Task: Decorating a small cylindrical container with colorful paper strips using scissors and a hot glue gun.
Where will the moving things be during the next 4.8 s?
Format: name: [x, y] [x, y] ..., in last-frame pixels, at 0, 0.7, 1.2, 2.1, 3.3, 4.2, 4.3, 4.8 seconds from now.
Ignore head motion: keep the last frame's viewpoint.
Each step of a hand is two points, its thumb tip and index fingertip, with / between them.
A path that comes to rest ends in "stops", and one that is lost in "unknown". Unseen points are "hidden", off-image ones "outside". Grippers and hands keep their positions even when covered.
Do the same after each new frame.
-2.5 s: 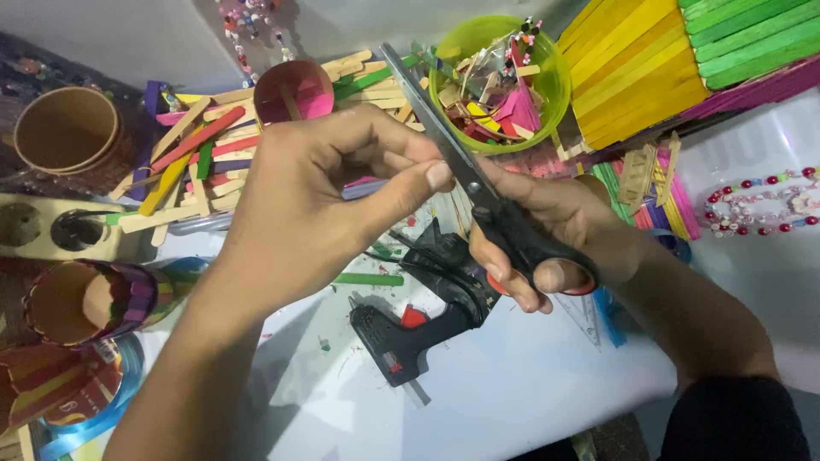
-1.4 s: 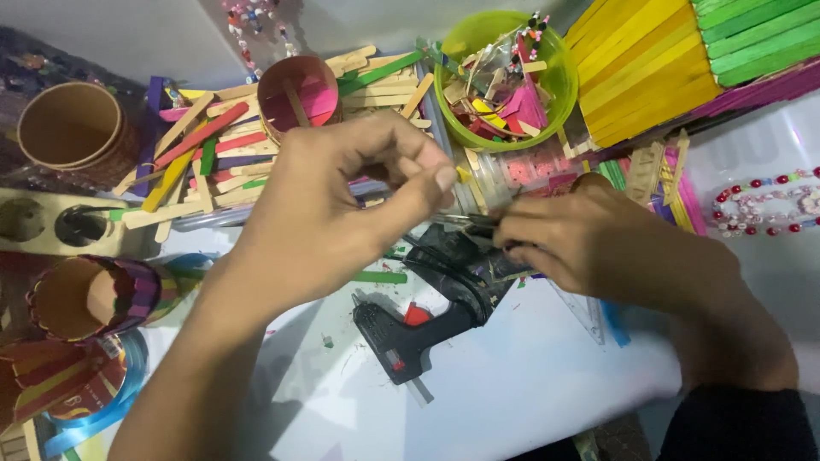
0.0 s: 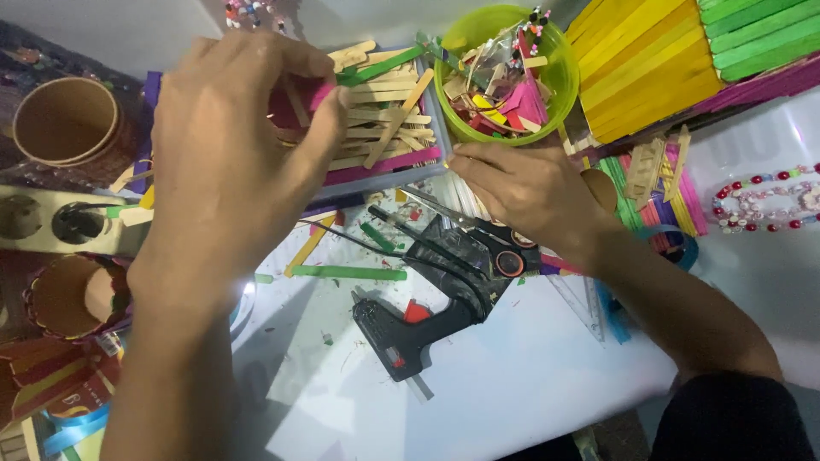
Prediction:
black hot glue gun: [413, 330] [408, 334] [465, 253] [584, 201] [530, 237] stops
red paper cup with yellow and purple bands: [300, 100] [337, 106] [352, 86] [430, 191] [401, 175] stops
left hand: [330, 93]/[322, 88] [331, 135]/[314, 143] [337, 112]/[346, 88] [419, 215]/[430, 189] [398, 188]/[396, 195] [394, 188]/[380, 201] [396, 194]/[393, 196] [394, 195]/[395, 196]
right hand: [461, 172]/[450, 161] [430, 357]/[398, 304] [487, 315]/[448, 256] [514, 216]/[522, 171] [527, 276]/[526, 204] [524, 268]/[528, 199] [521, 276]/[519, 203] [519, 276]/[518, 201]

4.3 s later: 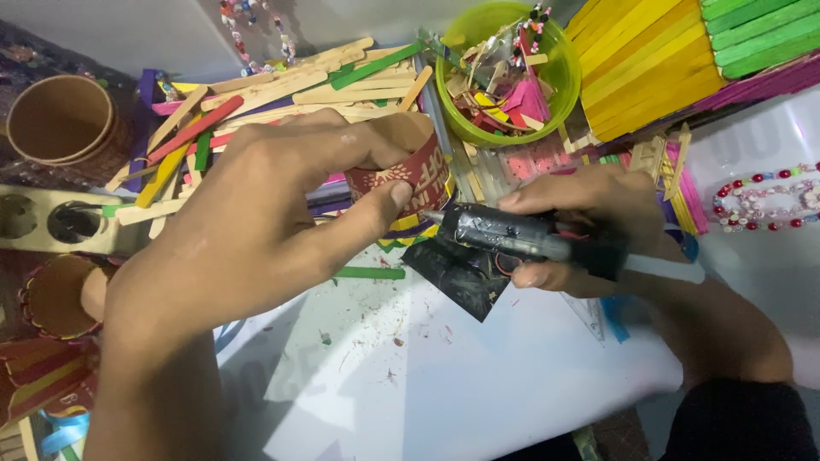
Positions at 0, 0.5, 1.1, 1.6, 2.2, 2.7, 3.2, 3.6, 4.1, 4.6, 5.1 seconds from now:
black hot glue gun: [528, 239] [533, 240] [542, 239] [535, 237] [538, 237] [549, 247] [573, 245] [402, 335] [413, 321] stops
red paper cup with yellow and purple bands: [400, 175] [400, 175] [400, 175] [402, 177] [401, 175] [402, 175] [396, 150] [387, 118] [403, 143] [411, 158] [446, 191]
small yellow cut piece: hidden hidden hidden hidden hidden hidden hidden hidden hidden [510, 164] [490, 211]
left hand: [394, 194]/[392, 196] [393, 194]/[394, 196] [397, 191]/[395, 198] [397, 194]/[400, 192] [399, 190]/[402, 187] [393, 192]/[397, 189] [384, 160]/[390, 163] [356, 121]/[351, 121] [390, 149]/[388, 153] [398, 169]/[411, 166] [449, 201]/[461, 188]
right hand: [521, 276]/[520, 202] [520, 275]/[519, 200] [527, 274]/[527, 202] [523, 276]/[519, 202] [527, 275]/[523, 201] [535, 290]/[525, 211] [555, 291]/[574, 212] [441, 360]/[407, 334] [457, 178]/[449, 143] [517, 172]/[515, 164] [494, 233]/[497, 218]

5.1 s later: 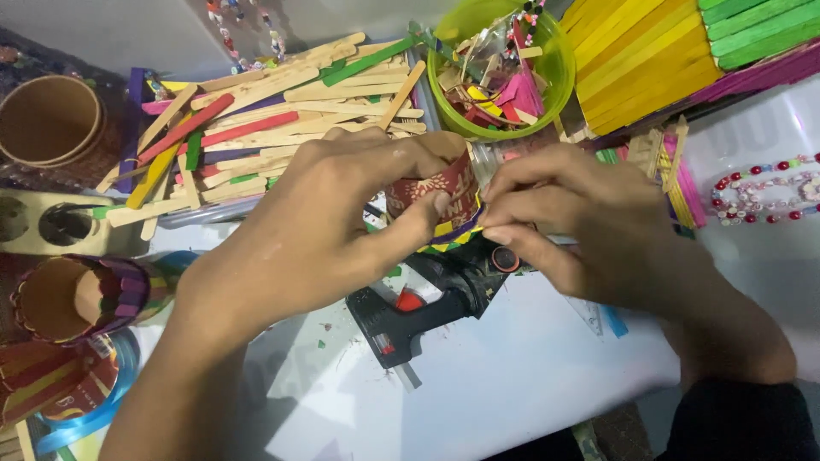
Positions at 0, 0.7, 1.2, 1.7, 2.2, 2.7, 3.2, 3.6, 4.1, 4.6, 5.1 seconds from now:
black scissors with orange-lined handles: [500, 254] [500, 254] [500, 254] [500, 254] [500, 254] [500, 254] [500, 254] [500, 254] [500, 254] [500, 254] [438, 210]
red paper cup with yellow and purple bands: [436, 190] [437, 204] [434, 203] [434, 201] [436, 196] [438, 194] [442, 192] [449, 185] [466, 181] [331, 83] [291, 69]
small yellow cut piece: [482, 209] [462, 238] [458, 236] [458, 233] [458, 229] [458, 228] [464, 225] [466, 223] [484, 217] hidden hidden
left hand: [438, 200]/[452, 186] [441, 211]/[450, 211] [448, 206]/[463, 196] [444, 201]/[464, 189] [449, 200]/[460, 185] [446, 199]/[457, 189] [450, 200]/[452, 196] [442, 200]/[443, 200] [451, 250]/[421, 227] [345, 138]/[314, 129] [278, 99]/[303, 72]
right hand: [487, 231]/[489, 215] [481, 245]/[481, 224] [462, 242]/[482, 236] [484, 243]/[480, 241] [475, 252]/[474, 246] [487, 247]/[474, 237] [476, 239]/[491, 228] [479, 232]/[494, 209] [479, 244]/[525, 204] [480, 214]/[486, 195] [430, 219]/[428, 224]

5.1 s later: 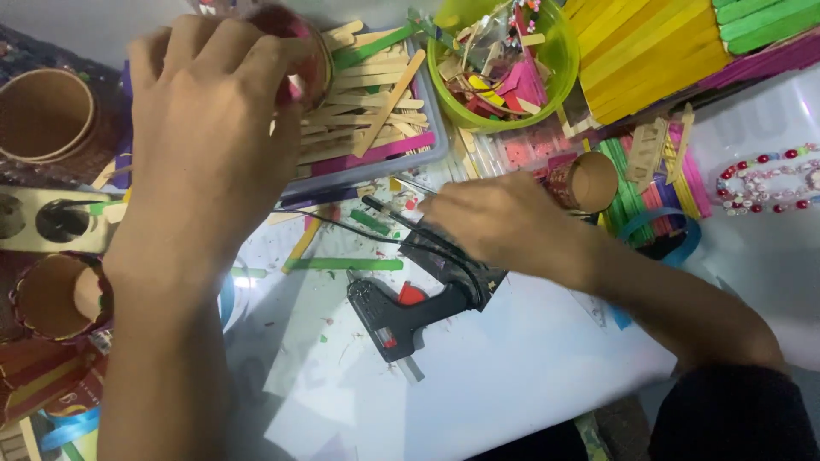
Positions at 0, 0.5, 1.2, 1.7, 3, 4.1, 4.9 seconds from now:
black scissors with orange-lined handles: [442, 202] [454, 220] [454, 250] stops
left hand: [277, 90]/[302, 61] [346, 136]/[336, 134] [347, 142]/[344, 144] [352, 144]/[352, 153] [399, 245]/[418, 245] [410, 257]/[417, 258] [405, 251]/[417, 253]
right hand: [432, 212]/[431, 217] [450, 227]/[462, 204] [396, 200]/[394, 177] [402, 189]/[409, 183] [461, 232]/[448, 218] [435, 226]/[438, 232] [443, 230]/[444, 234]

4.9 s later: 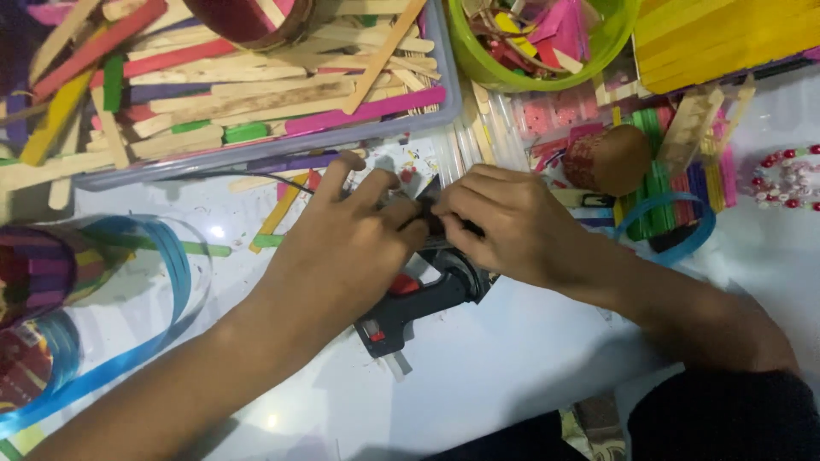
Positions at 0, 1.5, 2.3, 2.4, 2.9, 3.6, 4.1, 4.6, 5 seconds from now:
small yellow cut piece: hidden [450, 205] [376, 98] [363, 94] [496, 34] [496, 111] [501, 105] stops
clear plastic triangle ruler: hidden hidden [390, 201] [445, 186] [551, 120] [505, 156] [507, 161] stops
left hand: [395, 230]/[409, 233] [454, 219]/[457, 195] [374, 112]/[381, 98] [371, 109]/[371, 100] [479, 27]/[497, 33] [472, 121]/[485, 117] [490, 111]/[501, 104] stops
right hand: [441, 208]/[442, 213] [462, 205]/[475, 193] [416, 216]/[397, 189] [456, 191]/[453, 169] [610, 115]/[702, 68] [521, 148]/[536, 88] [513, 168]/[530, 94] [511, 169]/[532, 88] [511, 165]/[528, 97]

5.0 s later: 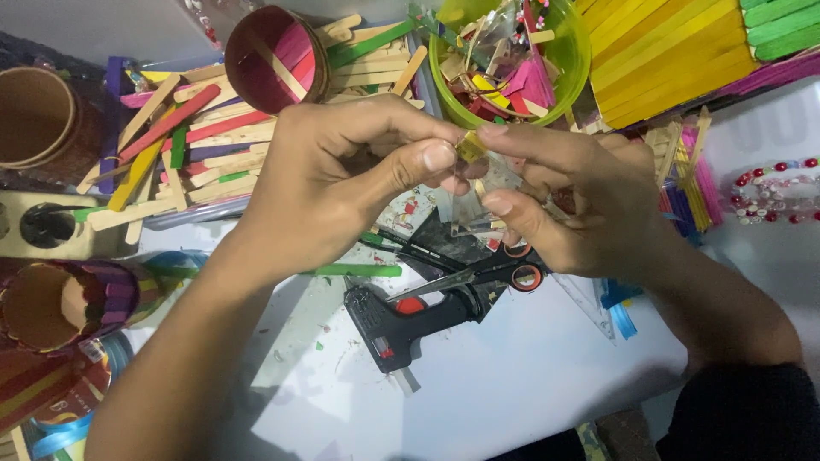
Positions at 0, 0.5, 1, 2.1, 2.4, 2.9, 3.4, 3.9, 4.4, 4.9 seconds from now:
small yellow cut piece: [470, 147] [468, 149] [462, 150] [411, 121] [428, 139] [453, 185] [468, 197] stops
clear plastic triangle ruler: [479, 195] [478, 197] [473, 194] [455, 187] [457, 200] [466, 241] [473, 250] stops
black pencil: [423, 252] [423, 252] [423, 252] [420, 245] [430, 253] [605, 196] [638, 211] [630, 215] [630, 221] [635, 224]
left hand: [449, 160]/[466, 149] [460, 173]/[469, 154] [462, 171]/[461, 156] [416, 135]/[398, 134] [427, 156]/[413, 162] [449, 206]/[445, 197] [440, 221]/[452, 217] [440, 221]/[447, 222] [448, 222]/[456, 220] [453, 220]/[460, 214]
right hand: [488, 196]/[492, 143] [487, 195]/[493, 140] [481, 195]/[487, 143] [443, 259]/[440, 237] [435, 264]/[432, 251] [511, 197]/[532, 190] [581, 221]/[558, 204] [549, 215]/[538, 199] [543, 220]/[536, 207] [551, 222]/[536, 207]

